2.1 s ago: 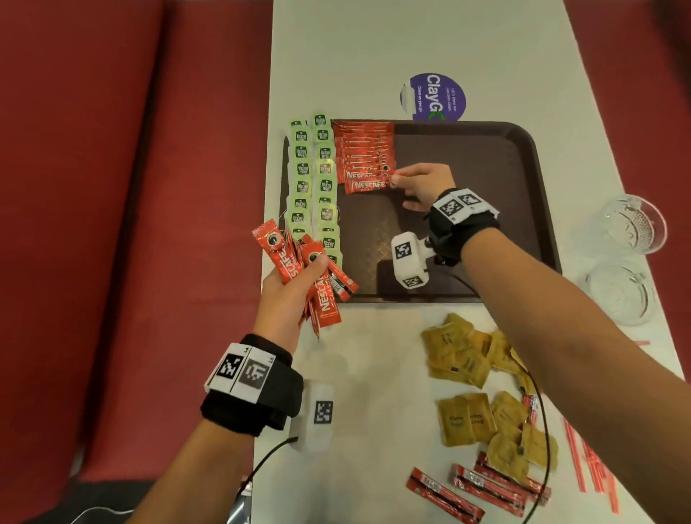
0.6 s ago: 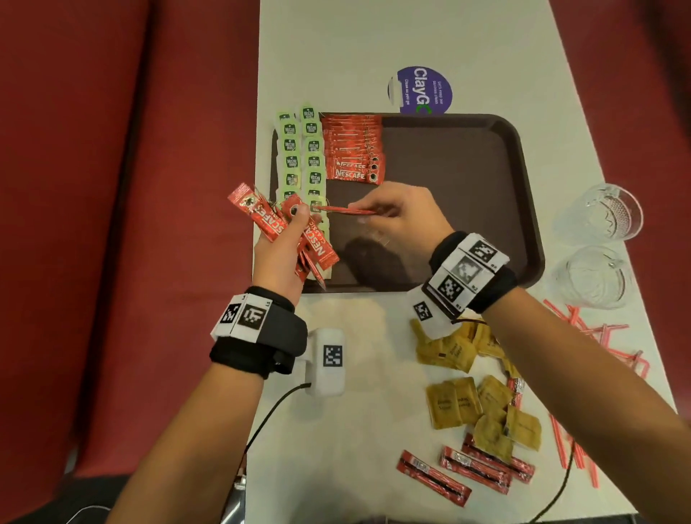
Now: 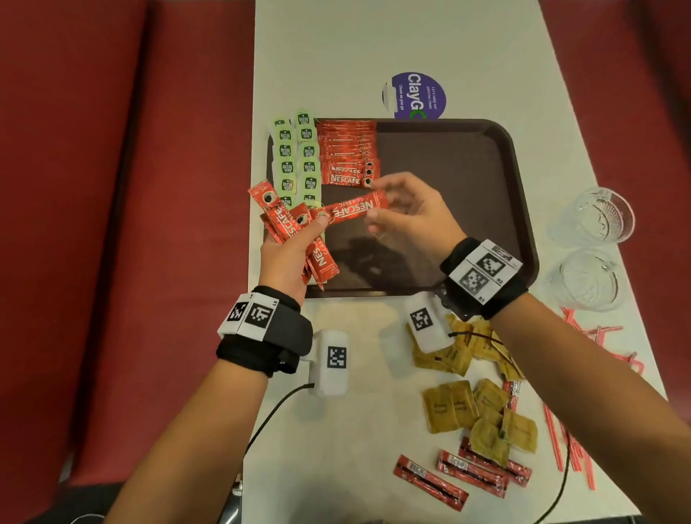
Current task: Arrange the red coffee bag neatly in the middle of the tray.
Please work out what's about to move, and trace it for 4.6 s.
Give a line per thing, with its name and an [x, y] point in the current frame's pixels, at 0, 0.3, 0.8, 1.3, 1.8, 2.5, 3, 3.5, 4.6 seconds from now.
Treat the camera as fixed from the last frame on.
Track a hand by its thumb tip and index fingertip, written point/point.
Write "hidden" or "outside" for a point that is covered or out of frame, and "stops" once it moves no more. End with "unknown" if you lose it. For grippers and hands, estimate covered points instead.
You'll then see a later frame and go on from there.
bunch of red Nescafe sachets: [294, 229] [304, 230] [299, 222] [280, 231] [280, 227] [284, 221] [322, 223] [313, 220] [298, 226]
red Nescafe sachet: [354, 207] [373, 219] [362, 206] [354, 182] [347, 179] [350, 185] stops
red Nescafe sachet: hidden hidden hidden hidden hidden [317, 233] [345, 262] [352, 223] [354, 189]
left hand: [329, 220]/[315, 206] [341, 221]/[327, 209] [330, 208]/[314, 198] [308, 218]/[290, 207] [307, 216]/[290, 204] [314, 201]/[305, 202] [360, 239]/[338, 220] [342, 236]/[330, 226] [326, 236]/[318, 226]
right hand: [369, 214]/[370, 191] [368, 197]/[359, 189] [376, 213]/[381, 203] [359, 186]/[376, 176] [354, 181]/[377, 161] [320, 245]/[321, 232] [346, 231]/[338, 228] [371, 215]/[367, 206] [368, 186]/[377, 182]

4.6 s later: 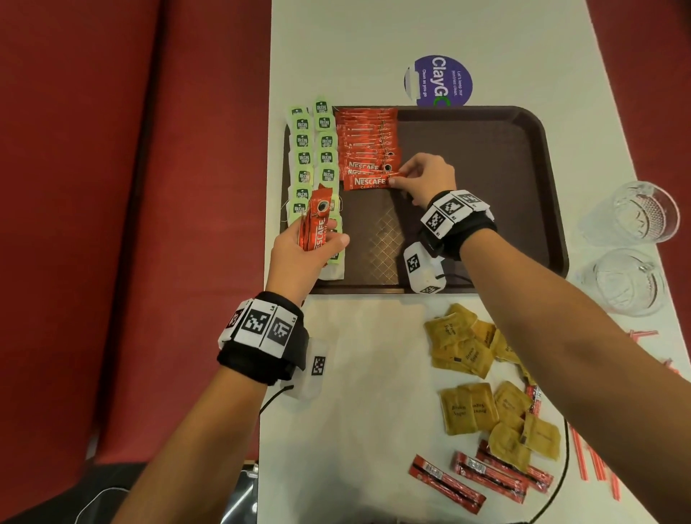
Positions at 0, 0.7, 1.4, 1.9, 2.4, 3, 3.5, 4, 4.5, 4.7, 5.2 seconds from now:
bunch of red Nescafe sachets: [316, 221] [316, 221] [315, 221] [319, 221] [333, 232] [303, 237] [310, 245] [313, 232] [308, 224] [311, 229] [309, 242]
red Nescafe sachet: hidden hidden hidden hidden [348, 226] [380, 189] [367, 186] [364, 196] [364, 196] [364, 196] hidden
red Nescafe sachet: hidden hidden hidden hidden hidden hidden [332, 275] [345, 256] [385, 201] [386, 194] [369, 193]
left hand: [345, 232]/[337, 221] [346, 233]/[339, 224] [345, 232]/[337, 223] [355, 231]/[344, 225] [376, 248]/[348, 237] [331, 230]/[329, 222] [333, 231]/[337, 227] [335, 214]/[332, 205] [340, 214]/[334, 209] [344, 225]/[340, 220] [341, 241]/[335, 238]
right hand: [388, 178]/[398, 174] [384, 173]/[399, 165] [383, 183]/[395, 165] [383, 187]/[396, 166] [340, 193]/[334, 175] [387, 193]/[391, 183] [377, 186]/[382, 179] [354, 191]/[358, 179] [395, 190]/[404, 182] [397, 197]/[410, 189] [374, 194]/[393, 187]

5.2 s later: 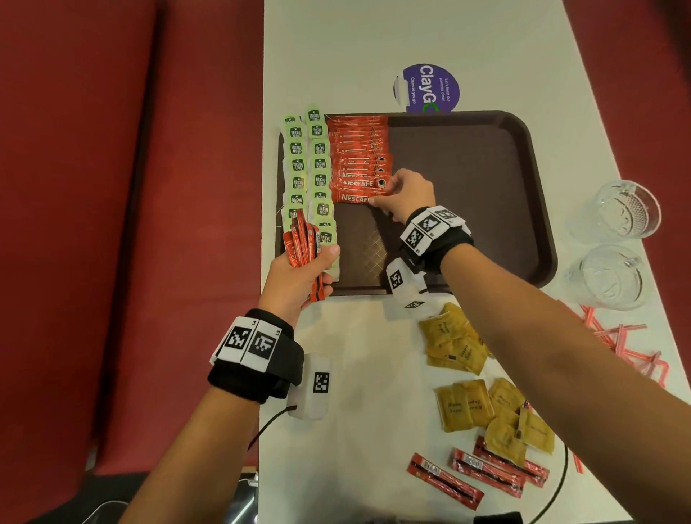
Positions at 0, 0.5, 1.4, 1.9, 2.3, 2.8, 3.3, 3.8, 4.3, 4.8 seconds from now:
bunch of red Nescafe sachets: [303, 245] [309, 243] [317, 215] [325, 188] [314, 199] [317, 224] [325, 237] [331, 221] [309, 223] [304, 239]
red Nescafe sachet: hidden hidden [351, 221] [377, 215] [372, 201] [361, 201] stops
red Nescafe sachet: hidden hidden hidden hidden hidden hidden [337, 233] [353, 226] [370, 219] [362, 212]
left hand: [334, 244]/[330, 241] [340, 243]/[335, 240] [349, 218]/[342, 213] [345, 188]/[349, 190] [339, 197]/[339, 203] [331, 228]/[331, 227] [347, 237]/[337, 231] [373, 226]/[355, 213] [350, 224]/[339, 224] [339, 236]/[337, 241]
right hand: [367, 198]/[385, 191] [370, 196]/[391, 180] [355, 220]/[351, 200] [367, 207]/[365, 199] [379, 206]/[379, 197] [367, 199]/[368, 187] [360, 205]/[364, 192] [351, 196]/[344, 180] [386, 213]/[388, 210] [374, 206]/[383, 201]

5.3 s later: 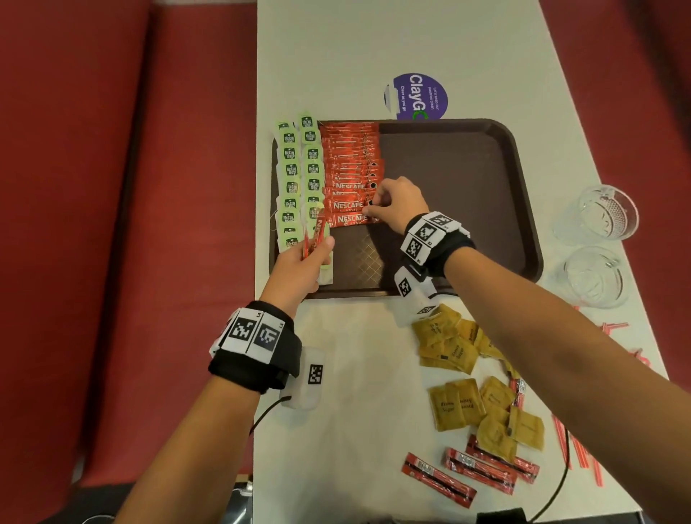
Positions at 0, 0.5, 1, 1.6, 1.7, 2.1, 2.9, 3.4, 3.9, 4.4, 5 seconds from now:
red Nescafe sachet: [354, 218] [360, 221] [367, 224] hidden hidden hidden hidden hidden hidden hidden hidden
red Nescafe sachet: hidden [336, 222] [365, 259] [360, 220] [358, 220] [358, 220] [357, 225] [359, 227] [362, 229] hidden hidden
red Nescafe sachet: hidden hidden hidden [284, 258] [287, 255] [291, 250] [307, 259] [339, 237] [360, 248] [376, 230] [355, 223]
left hand: [332, 236]/[333, 245] [354, 239]/[340, 226] [348, 231]/[347, 229] [316, 249]/[314, 248] [318, 249]/[316, 249] [323, 244]/[321, 242] [307, 237]/[320, 229] [338, 237]/[342, 226] [340, 254]/[339, 229] [366, 346]/[377, 343] [312, 452]/[326, 445]
right hand: [363, 209]/[377, 204] [340, 231]/[341, 225] [361, 255]/[351, 251] [370, 219]/[371, 212] [369, 218]/[378, 210] [366, 216]/[382, 207] [366, 210]/[380, 204] [351, 251]/[353, 238] [382, 240]/[379, 226] [390, 226]/[391, 220] [365, 221]/[377, 207]

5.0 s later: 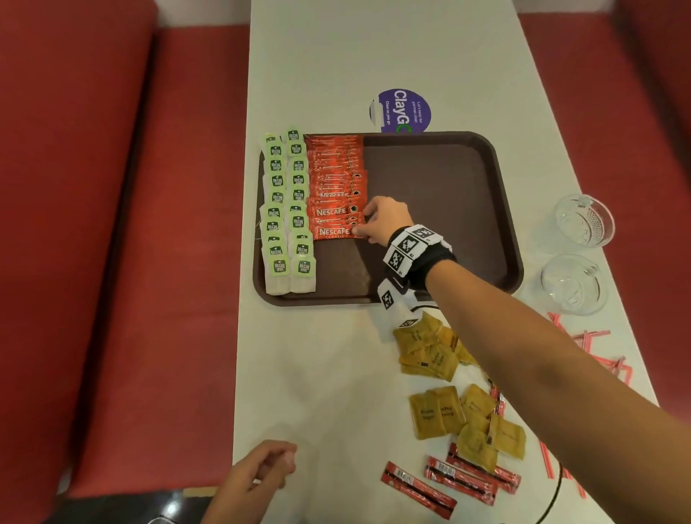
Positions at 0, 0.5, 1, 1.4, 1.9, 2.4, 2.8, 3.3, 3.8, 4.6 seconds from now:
red sachet with dark seam: [419, 489] [419, 489] [419, 489] [419, 489] [419, 489] [414, 483] [419, 478] [418, 470] [422, 409] [388, 339]
red sachet with dark seam: [461, 480] [461, 480] [461, 480] [461, 480] [461, 480] [441, 465] [387, 454] [421, 459] [415, 420] [402, 341]
red sachet with dark seam: [486, 470] [486, 470] [486, 470] [486, 470] [486, 470] [462, 454] [447, 460] [520, 407] [493, 399] [441, 381]
yellow sugar packet: [476, 448] [476, 448] [476, 448] [476, 448] [476, 448] [475, 431] [478, 444] stops
left hand: [290, 459]/[302, 452] [284, 464]/[294, 458] [278, 459]/[288, 456] [275, 454]/[286, 446] [391, 462]/[399, 439] [405, 480]/[423, 451] [389, 467]/[381, 465] [416, 480]/[425, 442] [427, 415]/[437, 418] [429, 359]/[429, 364]
right hand: [348, 230]/[360, 216] [356, 222]/[368, 208] [351, 232]/[364, 203] [352, 237]/[366, 205] [454, 357]/[456, 348] [463, 480]/[460, 433] [470, 468]/[451, 439] [532, 404]/[517, 409] [484, 400]/[507, 408] [428, 401]/[443, 367]

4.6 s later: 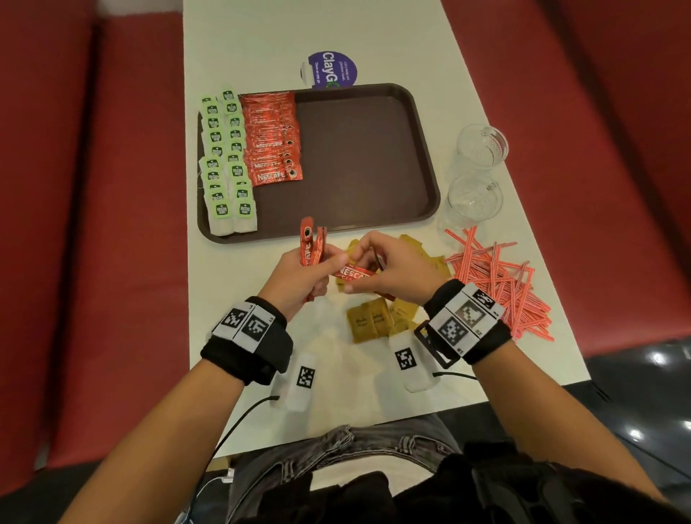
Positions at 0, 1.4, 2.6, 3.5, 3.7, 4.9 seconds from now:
red sachet with dark seam: [307, 242] [240, 259] [227, 171] [209, 207] [212, 208] [237, 200]
red sachet with dark seam: [320, 244] [248, 257] [236, 171] [215, 205] [218, 207] [253, 219]
red sachet with dark seam: [355, 274] [278, 184] [270, 179] [270, 179] hidden hidden
red sachet with dark seam: hidden hidden [282, 206] [288, 191] [284, 190] hidden
left hand: [344, 258]/[343, 260] [266, 251]/[266, 249] [259, 183]/[258, 175] [241, 214]/[239, 205] [242, 215]/[240, 207] [269, 215]/[262, 197]
right hand: [342, 288]/[354, 260] [294, 178]/[299, 169] [279, 224]/[262, 216] [301, 186]/[306, 179] [294, 185]/[305, 176] [256, 192]/[255, 187]

